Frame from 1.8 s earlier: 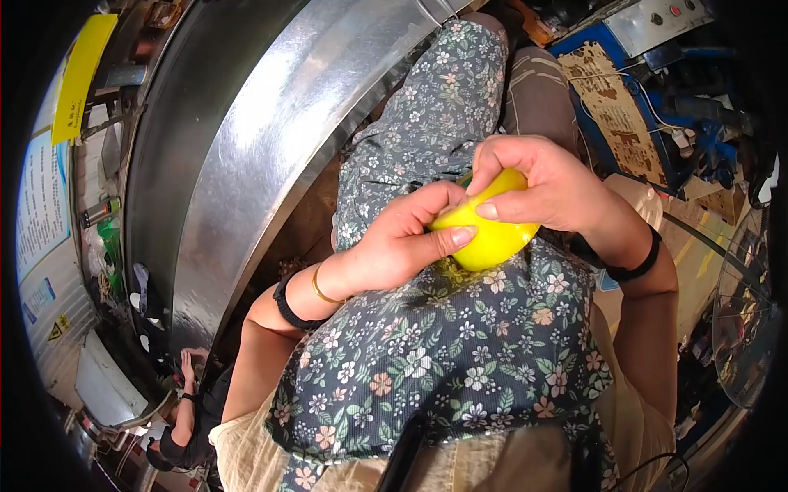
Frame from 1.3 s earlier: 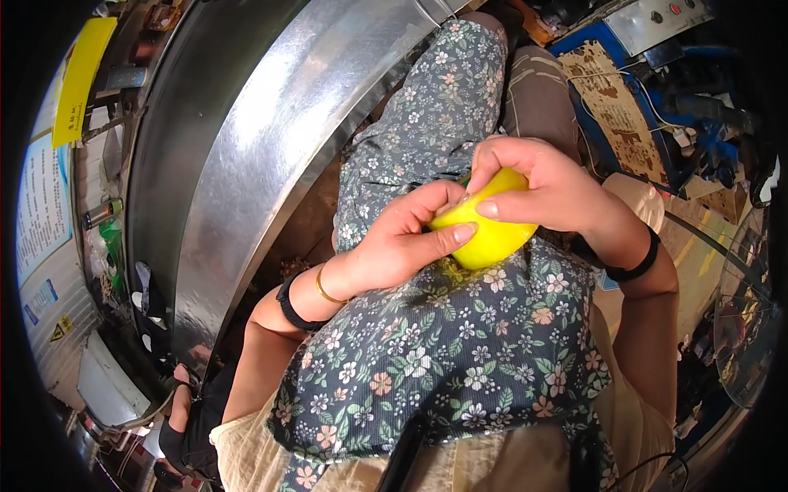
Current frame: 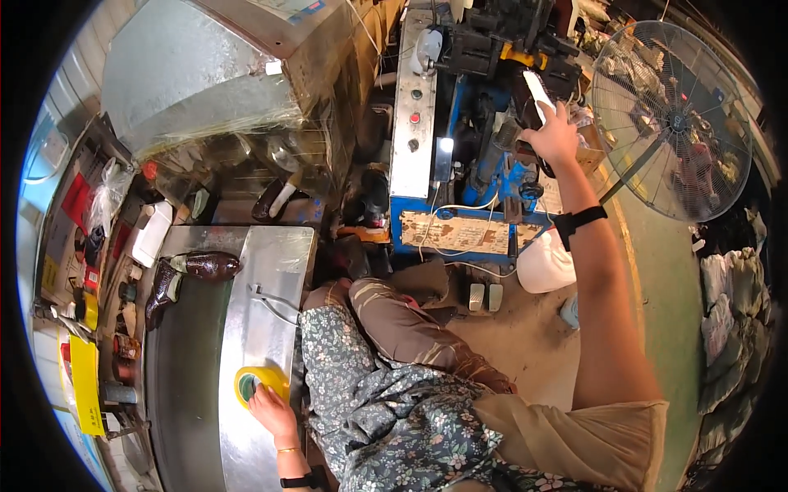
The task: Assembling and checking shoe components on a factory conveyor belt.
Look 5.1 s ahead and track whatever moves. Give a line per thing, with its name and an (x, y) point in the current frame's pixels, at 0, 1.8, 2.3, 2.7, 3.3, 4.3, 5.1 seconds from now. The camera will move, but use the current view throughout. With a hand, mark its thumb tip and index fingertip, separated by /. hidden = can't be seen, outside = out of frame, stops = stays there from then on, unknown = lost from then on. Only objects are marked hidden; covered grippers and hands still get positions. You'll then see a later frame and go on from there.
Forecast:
glossy brown shoe with white insole: (537, 101) (287, 183) (284, 197) stops
glossy brown shoe with white insole: (207, 264) (207, 264) (208, 284) (303, 358) (362, 390) (349, 381) (330, 371)
left hand: (268, 388)/(263, 386) (222, 329)/(218, 327) (182, 272)/(188, 276) (253, 347)/(284, 329) (302, 320)/(325, 311) (319, 341)/(307, 327) (320, 369)/(304, 357)
right hand: (529, 135)/(543, 102) (286, 200)/(301, 179) (434, 315)/(432, 313) (295, 297)/(283, 266) (304, 356)/(302, 338) (338, 352)/(356, 350) (333, 351)/(333, 325)

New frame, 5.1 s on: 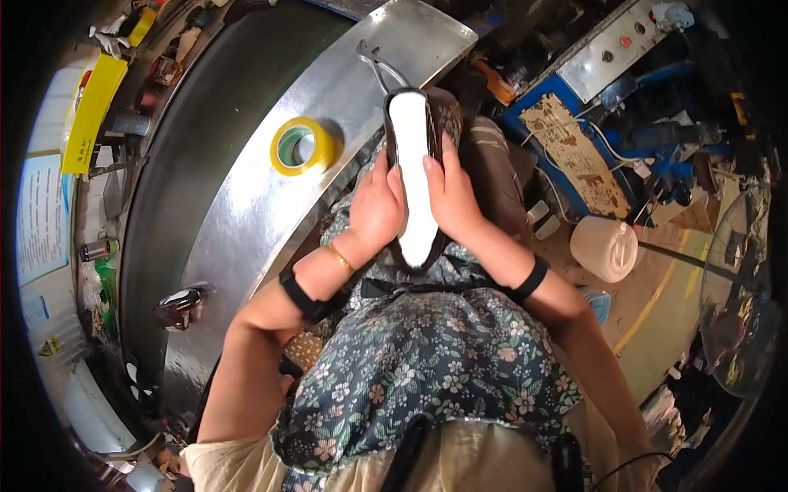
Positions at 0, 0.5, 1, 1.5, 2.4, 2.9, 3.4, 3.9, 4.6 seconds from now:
yellow tape roll: (303, 148) (303, 148) (303, 148) (303, 155) (285, 159) (267, 154) (274, 160) stops
glossy brown shoe with white insole: (412, 178) (429, 191) (385, 178) (654, 145) (733, 156) (737, 137) hidden hidden hidden
glossy brown shoe with white insole: outside outside outside outside outside outside outside outside (384, 169)
left hand: (399, 169)/(387, 145) (403, 96)/(413, 109) (343, 101)/(360, 101) (328, 180)/(310, 148) (330, 185)/(322, 160) (254, 165)/(241, 153) (229, 186)/(207, 179) (233, 175)/(216, 173) (336, 154)/(375, 111)
right hand: (429, 160)/(444, 134) (424, 90)/(421, 104) (401, 212)/(415, 153) (668, 206)/(681, 160) (702, 156)/(725, 147) (721, 151)/(741, 137) outside outside (451, 181)/(447, 177)

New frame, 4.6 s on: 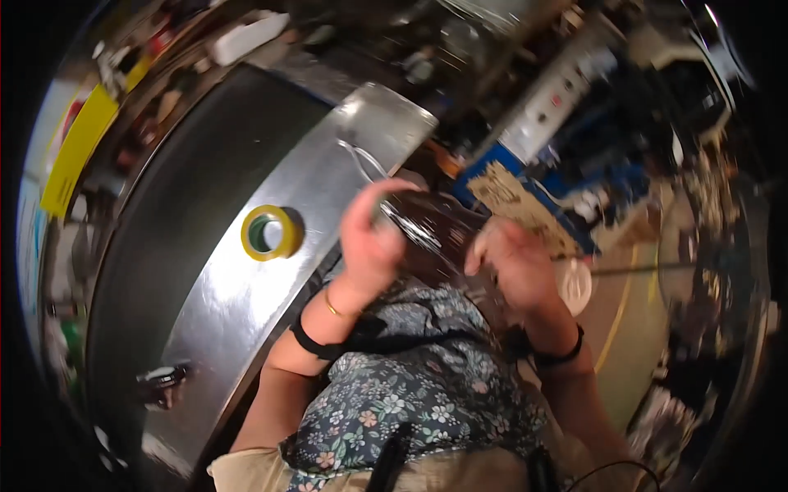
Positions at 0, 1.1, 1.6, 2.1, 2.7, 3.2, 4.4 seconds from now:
glossy brown shoe with white insole: hidden hidden (659, 186) (659, 186) (659, 186) (659, 186) (585, 166)
glossy brown shoe with white insole: (437, 236) (415, 259) (397, 260) (375, 243) (399, 246) (403, 251) (365, 196)
left hand: (403, 224)/(413, 190) (401, 209)/(394, 190) (392, 205)/(390, 189) (360, 223)/(347, 209) (382, 163)/(410, 188) (402, 214)/(389, 201) (458, 219)/(451, 193)
right hand: (478, 244)/(469, 242) (442, 236)/(430, 245) (399, 233)/(403, 230) (374, 228)/(399, 209) (433, 180)/(410, 195) (410, 166)/(400, 177) (568, 228)/(613, 197)

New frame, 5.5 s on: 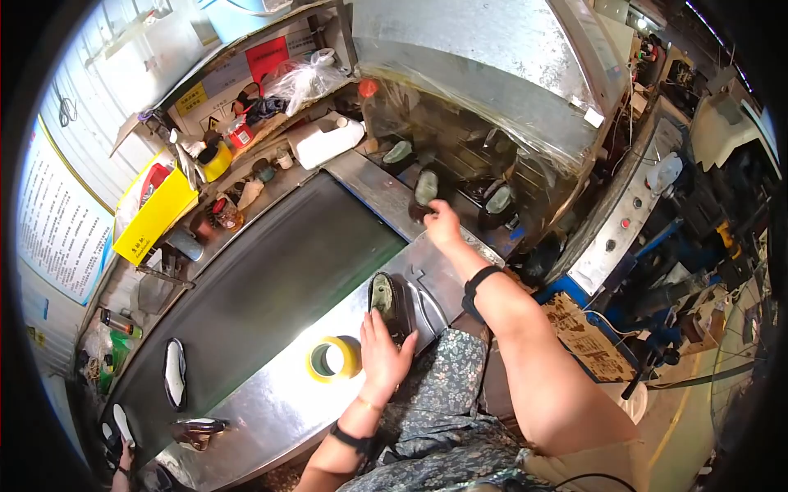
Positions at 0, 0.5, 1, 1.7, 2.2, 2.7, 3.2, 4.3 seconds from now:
glossy brown shoe with white insole: (425, 194) (409, 172) (409, 172) (409, 172) (409, 172) (409, 172) hidden hidden
glossy brown shoe with white insole: (388, 310) (527, 343) (718, 280) (704, 278) (698, 247) hidden hidden (642, 369)
glossy brown shoe with white insole: (199, 432) (199, 432) (199, 432) (199, 432) (199, 432) (199, 432) (206, 440) (474, 460)
left hand: (405, 338)/(366, 313) (480, 362)/(469, 326) (405, 403)/(406, 393) unknown
right hand: (413, 219)/(422, 206) (542, 373)/(549, 325) (704, 299)/(719, 272) (679, 296)/(701, 272) (683, 263)/(699, 245) unknown

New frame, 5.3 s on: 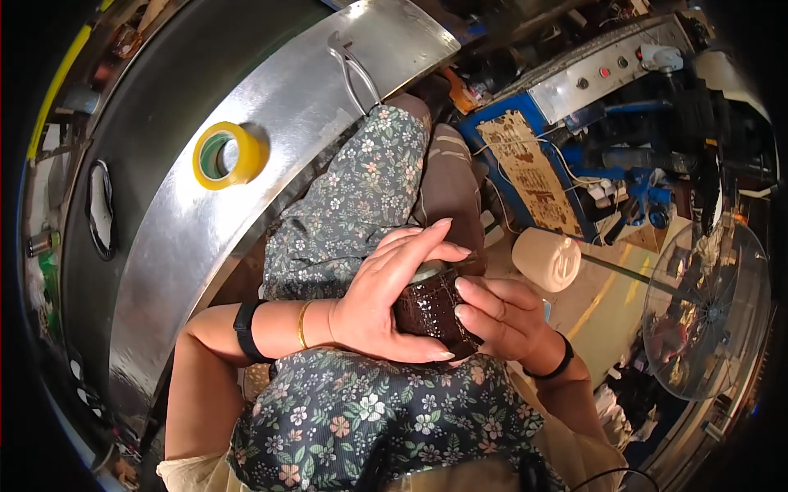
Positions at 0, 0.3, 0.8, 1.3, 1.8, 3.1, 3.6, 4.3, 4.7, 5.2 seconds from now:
glossy brown shoe with white insole: (710, 197) (710, 197) (710, 197) (710, 197) (710, 197) (710, 197) (710, 197) (710, 197) (696, 189) (443, 188)
glossy brown shoe with white insole: (435, 307) (444, 277) (397, 207) (399, 201) (363, 182) (368, 188) (364, 192) (316, 150) (303, 113) (303, 113)
left hand: (442, 352)/(449, 222) (452, 318)/(438, 205) (395, 147)/(392, 122) (406, 141)/(404, 124) (361, 136)/(333, 155) (359, 222)/(346, 173) (377, 99)/(367, 101) (325, 186)/(310, 134) (342, 222)/(341, 191) (343, 90)/(409, 92)
right hand: (458, 335)/(457, 305) (448, 320)/(456, 260) (443, 156)/(412, 166) (404, 168)/(418, 166) (378, 173)/(397, 154) (379, 212)/(397, 173) (399, 96)/(396, 109) (512, 84)/(504, 83) (673, 181)/(695, 184) (409, 264)/(479, 174)

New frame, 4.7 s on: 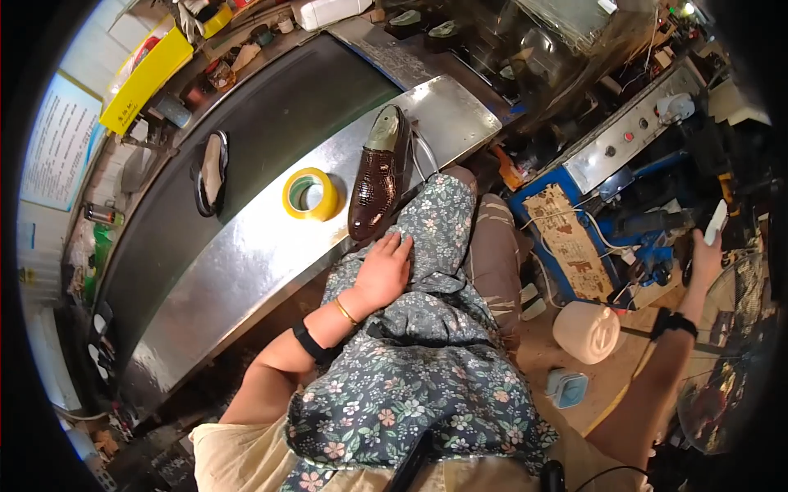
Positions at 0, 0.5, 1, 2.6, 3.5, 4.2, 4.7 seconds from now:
glossy brown shoe with white insole: (710, 228) (464, 196) (483, 299) (457, 50) stops
glossy brown shoe with white insole: (379, 172) (379, 172) (379, 172) (720, 245) (726, 207) hidden hidden
left hand: (405, 264)/(407, 239) (420, 154)/(466, 160) (440, 227)/(428, 183) (440, 256)/(445, 244) (428, 179)/(424, 159) (449, 151)/(436, 126) (437, 154)/(424, 132)
right hand: (697, 231)/(719, 230) (456, 287)/(510, 217) (548, 303)/(523, 282) (709, 246)/(722, 227) (706, 210)/(724, 198) (516, 64)/(518, 57) (509, 59)/(519, 51)

